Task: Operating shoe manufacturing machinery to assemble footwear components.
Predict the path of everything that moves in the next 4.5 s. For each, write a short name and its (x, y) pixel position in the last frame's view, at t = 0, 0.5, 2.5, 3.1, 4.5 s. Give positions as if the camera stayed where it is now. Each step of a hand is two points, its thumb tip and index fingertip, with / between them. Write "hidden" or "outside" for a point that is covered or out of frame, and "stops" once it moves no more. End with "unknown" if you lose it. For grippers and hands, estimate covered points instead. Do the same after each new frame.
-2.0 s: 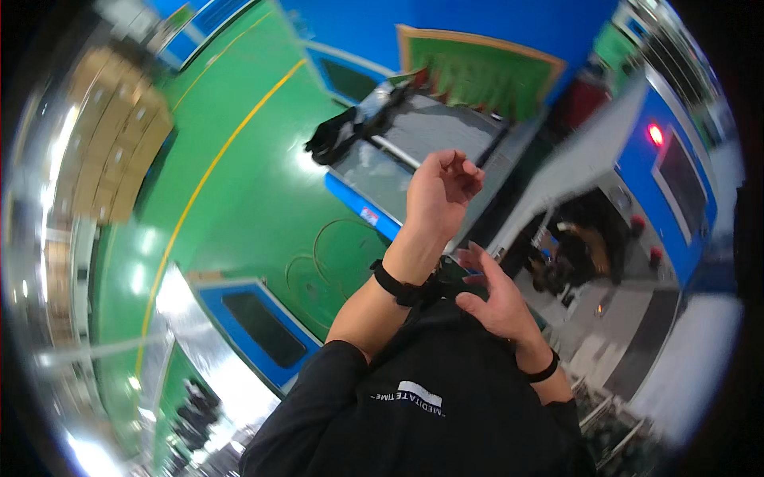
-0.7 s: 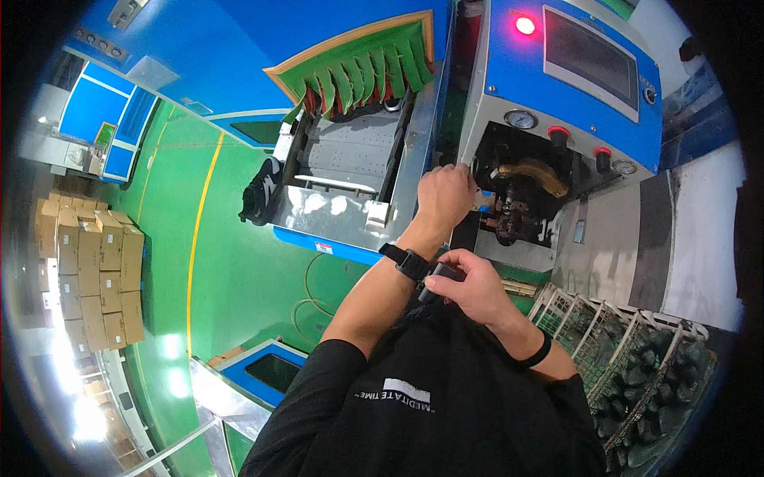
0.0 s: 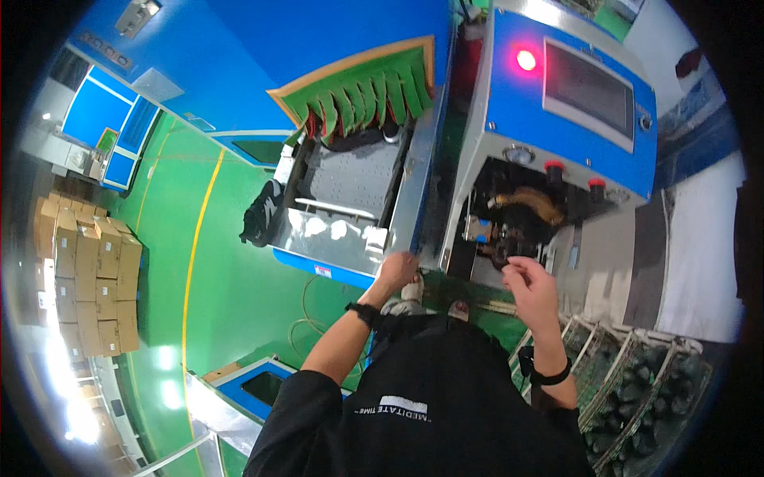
black sneaker with white trim: (353, 140) (353, 140) (508, 321) (545, 275) (472, 314)
green shoe last: hidden hidden (483, 282) hidden (511, 260)
left hand: (416, 267)/(408, 265) (381, 221)/(381, 228) (479, 317)/(486, 293) (490, 292)/(482, 302) (481, 277)/(489, 307)
right hand: (510, 270)/(510, 263) (502, 132)/(515, 96) (531, 309)/(522, 297) (543, 266)/(569, 238) (482, 335)/(503, 302)

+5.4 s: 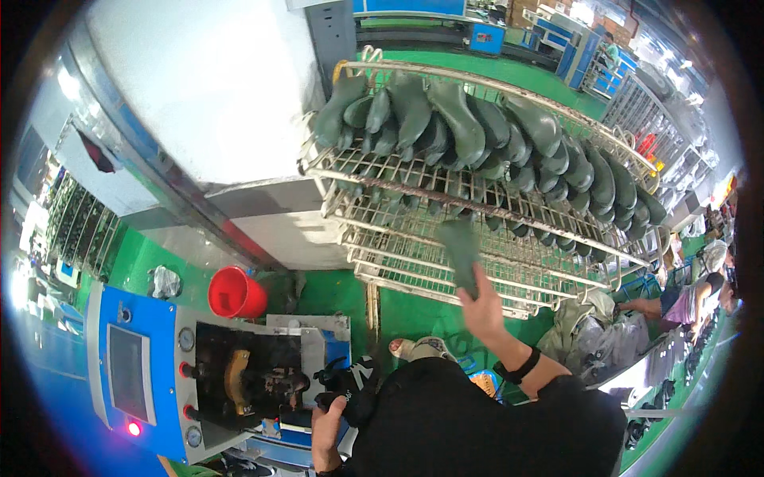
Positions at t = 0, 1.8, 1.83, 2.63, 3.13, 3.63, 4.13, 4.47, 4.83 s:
black sneaker with white trim: (352, 388) outside stops
black sneaker with white trim: hidden (249, 468) (248, 464) (275, 434) (325, 391) (281, 372) (269, 380) (259, 382) (298, 403)
green shoe last: hidden (248, 470) (247, 466) (284, 440) (323, 408) hidden hidden hidden (268, 382)
left hand: (342, 400)/(340, 396) (254, 464)/(261, 471) (257, 467)/(264, 474) (308, 440)/(293, 453) (348, 415)/(349, 424) (313, 427)/(324, 425) (336, 428)/(337, 413) (340, 421)/(342, 411) (298, 417)/(319, 400)
right hand: (459, 292)/(470, 264) (202, 450)/(181, 439) (203, 453)/(182, 441) (296, 444)/(243, 419) (321, 380)/(304, 376) (281, 376)/(248, 353) (275, 388)/(242, 367) (273, 393)/(238, 374) (334, 399)/(301, 401)

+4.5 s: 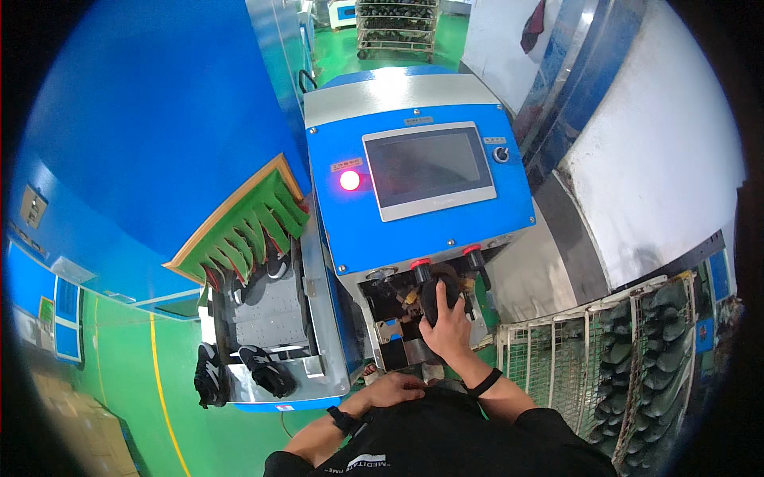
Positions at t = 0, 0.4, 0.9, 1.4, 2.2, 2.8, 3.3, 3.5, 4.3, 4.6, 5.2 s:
black sneaker with white trim: (267, 371) (267, 371) (267, 371) (267, 371) (267, 371) (267, 371) (281, 386) (299, 444) hidden hidden hidden
black sneaker with white trim: (438, 304) (447, 359) (419, 393) (460, 402) (430, 410) (257, 381) (263, 400) (289, 462) hidden hidden hidden
green shoe last: hidden (440, 313) (440, 329) (557, 415) hidden hidden hidden hidden hidden hidden hidden
left hand: (422, 393)/(425, 387) (417, 356)/(436, 366) (413, 386)/(417, 388) (458, 404)/(455, 391) (403, 419)/(400, 404) (282, 398)/(271, 397) (300, 408)/(290, 408) (318, 468)/(309, 468) (292, 473)/(293, 472) (289, 295)/(285, 292) (294, 255)/(279, 252)
right hand: (427, 319)/(442, 281) (449, 383)/(448, 361) (437, 357)/(448, 332) (530, 436)/(553, 426) (589, 446)/(596, 444) (455, 368)/(453, 347) (437, 358)/(431, 340) (421, 336)/(411, 321) (360, 272)/(347, 249) (353, 255)/(352, 231) (367, 275)/(361, 252)

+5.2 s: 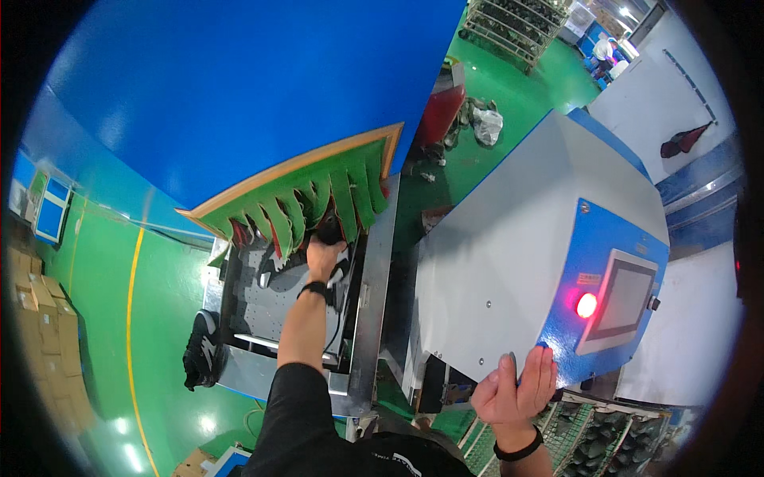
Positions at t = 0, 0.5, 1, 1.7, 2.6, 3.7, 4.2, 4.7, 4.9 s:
black sneaker with white trim: (332, 241) (383, 404) (479, 454) (529, 425) (513, 393) (466, 453) (495, 470) (481, 466) (372, 433)
green shoe last: hidden (359, 360) hidden hidden hidden (530, 459) hidden hidden hidden
left hand: (358, 242)/(340, 229) (373, 415)/(373, 379) (453, 443)/(436, 440) (459, 443)/(452, 439) (447, 420)/(444, 416) (456, 440)/(454, 429) (493, 460)/(492, 452) (461, 463)/(456, 448) (347, 441)/(342, 422)
right hand: (507, 375)/(517, 352) (426, 441)/(466, 398) (468, 450)/(496, 403) (517, 408)/(543, 371) (495, 383)/(531, 363) outside/(527, 466) outside outside (538, 448)/(541, 440)

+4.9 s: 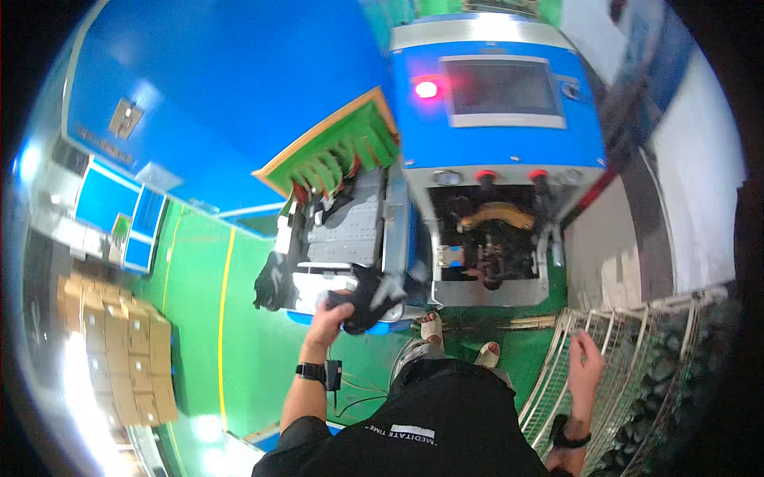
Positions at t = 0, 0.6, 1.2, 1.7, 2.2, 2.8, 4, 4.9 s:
black sneaker with white trim: (372, 298) (306, 285) stops
black sneaker with white trim: (333, 204) (333, 204) (344, 208) (408, 265) (506, 324) (519, 267) (493, 308) (474, 352)
green shoe last: hidden hidden hidden hidden (468, 303) hidden (510, 262) (510, 262)
left hand: (351, 308)/(352, 296) (318, 255)/(302, 245) (347, 236)/(347, 241) (395, 323)/(420, 326) (475, 338)/(473, 333) (470, 298)/(470, 306) (471, 292)/(485, 324) (471, 332)/(473, 336)
right hand: (575, 345)/(579, 335) (430, 166)/(434, 138) (426, 172)/(431, 146) (424, 281)/(426, 241) (518, 313)/(499, 319) (514, 272)/(533, 232) (492, 342)/(503, 313) (520, 321)/(526, 303)

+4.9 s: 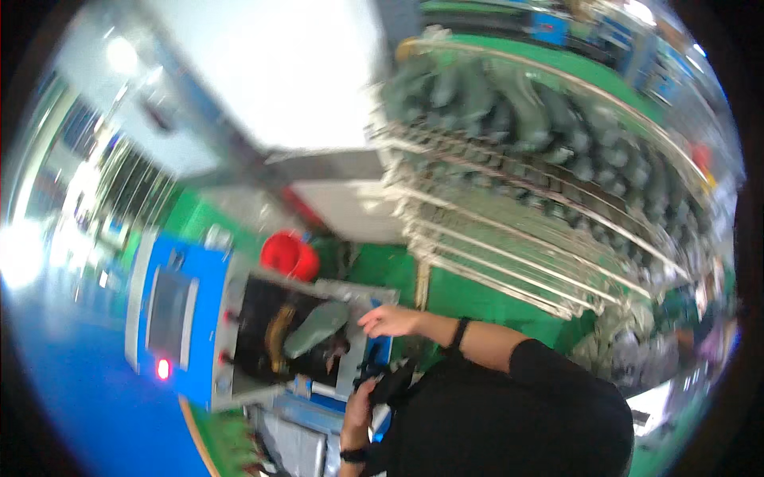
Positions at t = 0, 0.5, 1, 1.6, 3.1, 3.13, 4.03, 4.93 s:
black sneaker with white trim: (388, 382) (383, 406) (375, 399) (392, 352) (330, 444) (326, 450) outside hidden
green shoe last: (316, 328) (319, 324) (307, 340) (550, 265) hidden hidden hidden hidden
left hand: (367, 381)/(378, 376) (364, 411)/(374, 407) (356, 399)/(363, 396) (376, 342)/(378, 345) (354, 456)/(351, 456) (350, 460)/(346, 462) outside (294, 421)/(295, 421)
right hand: (371, 333)/(360, 321) (344, 301)/(346, 298) (329, 340)/(326, 336) (572, 285)/(562, 285) (415, 281)/(419, 284) (401, 290)/(405, 292) (322, 390)/(316, 385) (217, 384)/(191, 370)

